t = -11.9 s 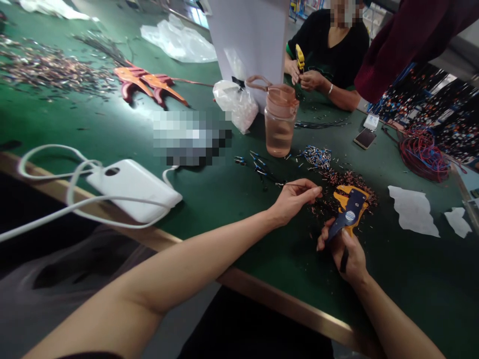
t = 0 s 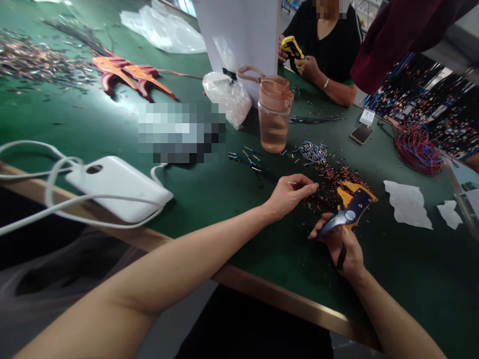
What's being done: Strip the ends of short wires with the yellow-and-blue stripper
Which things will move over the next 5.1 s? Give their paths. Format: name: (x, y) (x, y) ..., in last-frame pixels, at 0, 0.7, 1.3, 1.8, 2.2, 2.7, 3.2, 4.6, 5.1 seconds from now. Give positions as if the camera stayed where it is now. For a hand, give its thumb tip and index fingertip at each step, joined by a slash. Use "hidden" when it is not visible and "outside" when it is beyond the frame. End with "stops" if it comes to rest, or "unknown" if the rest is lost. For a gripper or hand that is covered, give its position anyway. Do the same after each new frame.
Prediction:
short black wire: (301, 184) (313, 202) (314, 206) (314, 206) (309, 194) (314, 202) (315, 203) (309, 195) (316, 205)
left hand: (321, 187)/(315, 191) (332, 207)/(324, 210) (331, 210)/(325, 217) (330, 211)/(327, 216) (326, 195)/(319, 198) (331, 205)/(324, 207) (330, 207)/(324, 207) (329, 199)/(322, 200) (334, 214)/(328, 214)
right hand: (342, 228)/(325, 216) (329, 224)/(319, 221) (328, 225)/(318, 228) (331, 223)/(325, 233) (355, 212)/(341, 209) (358, 209)/(343, 205) (368, 205)/(343, 204) (340, 229)/(340, 204) (344, 232)/(339, 208)

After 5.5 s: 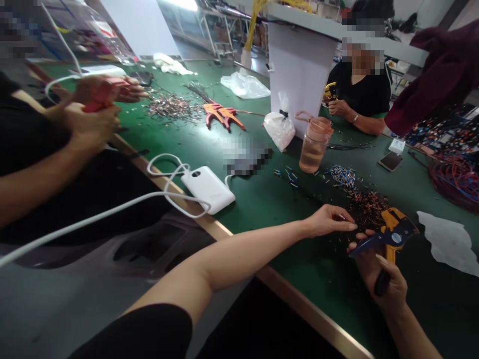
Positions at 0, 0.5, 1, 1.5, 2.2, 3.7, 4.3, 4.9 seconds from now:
yellow-and-blue wire stripper: (394, 237) (384, 237) (378, 231) (376, 232) (376, 233) (379, 231) (387, 230) (380, 242)
short black wire: (344, 219) (329, 194) (334, 198) (338, 200) (337, 201) (344, 215) (339, 210) (344, 212)
left hand: (360, 229)/(354, 227) (345, 194)/(340, 198) (348, 199)/(342, 202) (351, 204)/(342, 205) (351, 204)/(344, 206) (362, 222)/(354, 224) (357, 214)/(351, 215) (360, 215)/(352, 217)
right hand: (377, 254)/(372, 233) (366, 263)/(360, 233) (368, 256)/(353, 233) (373, 257)/(352, 242) (366, 254)/(354, 247) (359, 244)/(357, 238) (372, 245)/(361, 236) (377, 271)/(352, 254)

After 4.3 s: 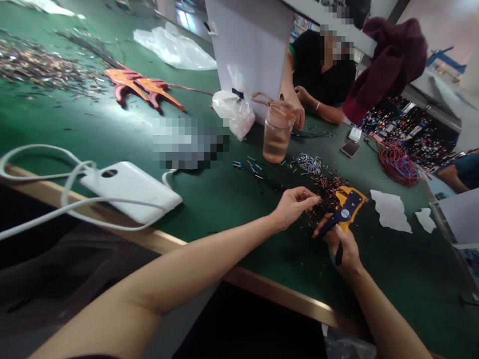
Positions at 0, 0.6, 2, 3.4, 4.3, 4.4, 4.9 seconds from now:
yellow-and-blue wire stripper: (347, 209) (342, 221) (343, 217) (343, 221) (342, 220) (345, 220) (362, 225)
right hand: (336, 224)/(327, 218) (340, 245)/(320, 236) (339, 238)/(323, 225) (328, 234)/(330, 223) (326, 235)/(328, 223) (328, 234)/(331, 221) (338, 233)/(339, 218)

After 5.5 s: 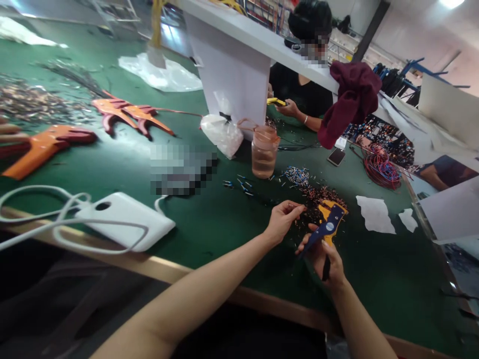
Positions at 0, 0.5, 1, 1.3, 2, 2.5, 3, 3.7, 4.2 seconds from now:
yellow-and-blue wire stripper: (331, 222) (326, 223) (323, 222) (326, 223) (324, 222) (321, 224) stops
short black wire: (294, 208) (296, 211) (301, 219) (303, 220) (291, 207) (294, 209) (295, 209) (291, 205) (299, 215)
left hand: (306, 207)/(302, 210) (309, 211)/(304, 214) (313, 219)/(309, 220) (313, 222)/(310, 223) (304, 204)/(300, 206) (307, 207)/(302, 210) (308, 208)/(303, 210) (304, 203)/(300, 207) (312, 215)/(306, 218)
right hand: (320, 243)/(312, 228) (310, 239)/(308, 231) (308, 237)/(306, 232) (313, 236)/(309, 239) (320, 240)/(307, 233) (317, 244)/(303, 239) (313, 246)/(305, 247) (316, 242)/(307, 233) (308, 240)/(305, 237)

